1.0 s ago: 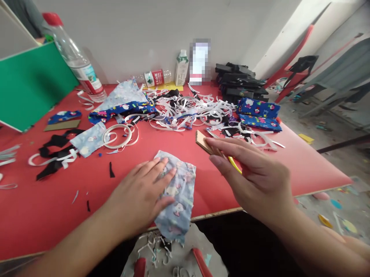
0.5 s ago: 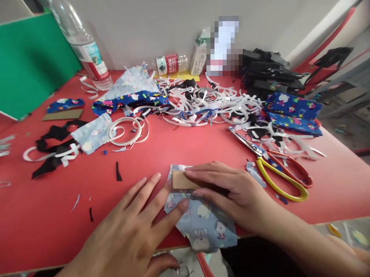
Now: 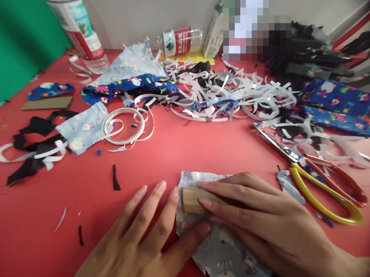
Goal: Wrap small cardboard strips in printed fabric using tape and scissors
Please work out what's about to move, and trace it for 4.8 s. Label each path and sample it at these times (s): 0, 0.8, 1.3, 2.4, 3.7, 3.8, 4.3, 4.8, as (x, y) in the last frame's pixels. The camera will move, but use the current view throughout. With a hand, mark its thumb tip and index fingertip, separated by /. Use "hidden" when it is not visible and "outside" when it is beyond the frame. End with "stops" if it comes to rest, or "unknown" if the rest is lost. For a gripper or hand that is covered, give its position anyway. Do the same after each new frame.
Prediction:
brown cardboard strip: (205, 201) (203, 201) (203, 206) (223, 211) (217, 206) (212, 203) (252, 209) (254, 203)
light blue printed wrapping fabric: (214, 227) (212, 226) (210, 228) (226, 242) (222, 228) (222, 227) (254, 248) (257, 237)
left hand: (184, 254)/(209, 220) (176, 241)/(210, 221) (175, 240)/(210, 220) (182, 218)/(212, 197) outside/(203, 204) outside/(197, 195) (290, 230)/(232, 181) (282, 235)/(239, 199)
right hand: (218, 209)/(199, 204) (216, 207)/(197, 204) (215, 207)/(197, 206) (221, 221)/(211, 197) (221, 206)/(217, 185) (212, 204)/(219, 178) (281, 227)/(242, 185) (248, 217)/(231, 190)

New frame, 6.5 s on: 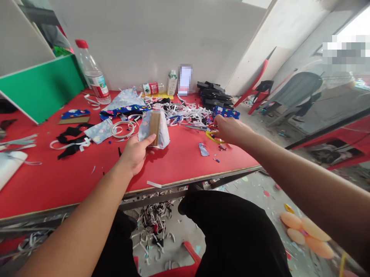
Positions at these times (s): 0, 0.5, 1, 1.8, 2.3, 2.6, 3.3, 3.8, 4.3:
brown cardboard strip: (154, 128) (151, 126) (148, 126) (137, 115) (139, 115) (143, 115) (142, 115) (146, 117) (151, 119)
light blue printed wrapping fabric: (159, 131) (156, 129) (153, 129) (142, 117) (143, 117) (148, 116) (148, 117) (151, 120) (156, 122)
scissors with yellow and red handles: (209, 133) (218, 111) (206, 117) (186, 158) (180, 157) (182, 156) (179, 158) (179, 157) (182, 154)
left hand: (158, 135)/(154, 130) (159, 139)/(155, 132) (159, 135)/(155, 129) (147, 124)/(144, 121) (149, 123)/(148, 120) (153, 124)/(149, 119) (151, 125)/(147, 116) (155, 128)/(150, 117) (160, 128)/(154, 115)
right hand: (213, 134)/(214, 126) (220, 117)/(216, 115) (201, 109)/(202, 125) (183, 163)/(187, 172) (172, 165)/(181, 173) (170, 162)/(180, 172) (166, 162)/(175, 172) (169, 162)/(175, 172) (170, 163)/(179, 169)

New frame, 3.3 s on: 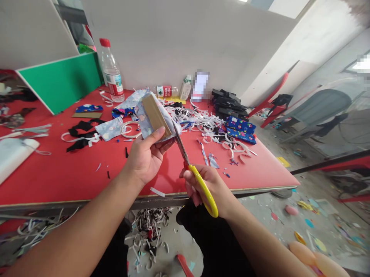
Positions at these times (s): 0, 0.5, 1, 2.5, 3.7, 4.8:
brown cardboard strip: (156, 117) (160, 120) (166, 122) (166, 139) (168, 149) (183, 144)
light blue printed wrapping fabric: (161, 119) (165, 123) (170, 126) (171, 140) (172, 149) (184, 138)
scissors with yellow and red handles: (192, 169) (192, 169) (195, 166) (191, 169) (209, 150) (231, 157)
left hand: (164, 128)/(161, 119) (168, 132)/(164, 120) (174, 134)/(168, 119) (173, 134)/(169, 123) (178, 142)/(174, 149) (178, 146)/(176, 144)
right hand: (176, 172)/(183, 182) (180, 172)/(183, 182) (181, 174)/(187, 180) (181, 172)/(183, 182) (206, 155)/(209, 158) (190, 152)/(190, 150)

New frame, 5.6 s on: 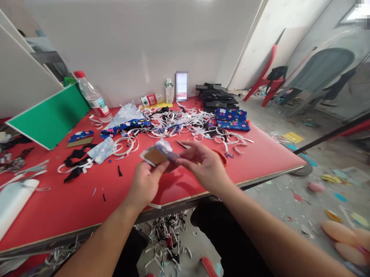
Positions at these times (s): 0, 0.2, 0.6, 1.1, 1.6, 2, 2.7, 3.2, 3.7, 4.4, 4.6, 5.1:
brown cardboard strip: (156, 157) (152, 154) (148, 149) (126, 142) (132, 143) (132, 144) (135, 147) (138, 148) (147, 153) (148, 151) (148, 151) (156, 156)
light blue printed wrapping fabric: (163, 152) (160, 152) (156, 150) (132, 136) (137, 139) (137, 139) (140, 142) (143, 145) (152, 149) (153, 148) (152, 149) (159, 154)
scissors with yellow and red handles: (215, 156) (203, 159) (204, 149) (180, 177) (176, 178) (174, 177) (174, 179) (172, 180) (171, 177) (173, 175) (173, 175) (172, 172)
left hand: (169, 157)/(168, 156) (160, 152)/(157, 150) (158, 151)/(159, 152) (138, 143)/(138, 142) (142, 147)/(144, 139) (141, 146)/(142, 137) (144, 148)/(145, 137) (149, 152)/(151, 146) (158, 158)/(159, 152) (158, 157)/(159, 152) (158, 158)/(160, 154) (167, 162)/(169, 158)
right hand: (182, 156)/(184, 143) (213, 161)/(212, 154) (209, 153)/(210, 149) (178, 199)/(189, 188) (171, 191)/(182, 187) (168, 187)/(186, 188) (168, 187)/(184, 190) (166, 185)/(182, 191) (167, 180)/(180, 188) (167, 181)/(180, 187) (168, 182)/(181, 187) (169, 173)/(180, 183)

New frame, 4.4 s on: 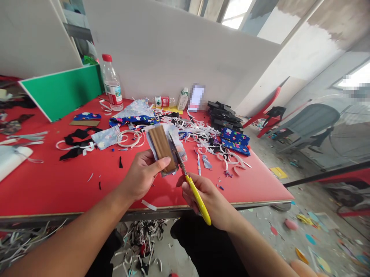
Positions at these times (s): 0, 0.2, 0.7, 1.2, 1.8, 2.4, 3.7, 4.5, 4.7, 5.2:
brown cardboard strip: (162, 148) (162, 149) (168, 155) (168, 153) (170, 161) (147, 161) (145, 150) (148, 137) (147, 137) (146, 142)
light blue printed wrapping fabric: (168, 147) (167, 147) (172, 154) (169, 154) (169, 157) (147, 157) (144, 149) (151, 136) (149, 138) (147, 143)
scissors with yellow and red handles: (188, 178) (188, 178) (193, 174) (201, 160) (213, 157) stops
thin roll of white tape: (127, 138) (127, 138) (127, 138) (127, 138) (127, 138) (127, 140) (165, 160) (181, 164) (179, 165) (188, 171)
light blue printed fabric offcut: hidden hidden hidden (203, 136) (184, 142) (166, 148) stops
left hand: (172, 157)/(173, 152) (172, 158)/(172, 154) (178, 164)/(180, 160) (176, 160)/(177, 160) (183, 176)/(184, 171) (149, 158)/(149, 160) (155, 159)/(158, 155) (144, 141)/(141, 128) (146, 140)/(140, 136) (154, 142)/(145, 138)
right hand: (175, 183)/(183, 192) (176, 183)/(184, 192) (183, 174)/(185, 187) (190, 163)/(195, 174) (179, 170)/(176, 173) (127, 144)/(127, 145) (157, 156)/(153, 147) (178, 150)/(179, 132) (176, 153)/(173, 154) (186, 161)/(173, 148)

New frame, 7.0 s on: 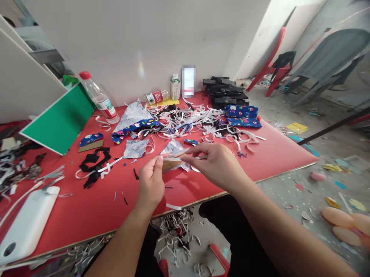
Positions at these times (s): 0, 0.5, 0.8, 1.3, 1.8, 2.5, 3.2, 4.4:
brown cardboard strip: (172, 163) (175, 164) (175, 164) (175, 165) (173, 164) (172, 167) (176, 169) (184, 162)
light blue printed wrapping fabric: (173, 164) (176, 163) (176, 163) (176, 163) (174, 167) (173, 171) (179, 169) (186, 162)
thin roll of white tape: (197, 166) (201, 167) (200, 166) (200, 166) (201, 162) (207, 171) hidden hidden
left hand: (162, 155)/(168, 154) (163, 156)/(161, 145) (163, 157)/(161, 145) (162, 157)/(159, 145) (156, 153)/(154, 145) (157, 152)/(153, 145) (181, 165)/(181, 168) (182, 159)/(184, 151)
right hand: (182, 156)/(185, 156) (185, 154)/(192, 157) (186, 153)/(192, 158) (185, 153)/(192, 158) (188, 152)/(185, 147) (187, 156)/(188, 160) (187, 158)/(183, 159) (191, 161)/(194, 161)

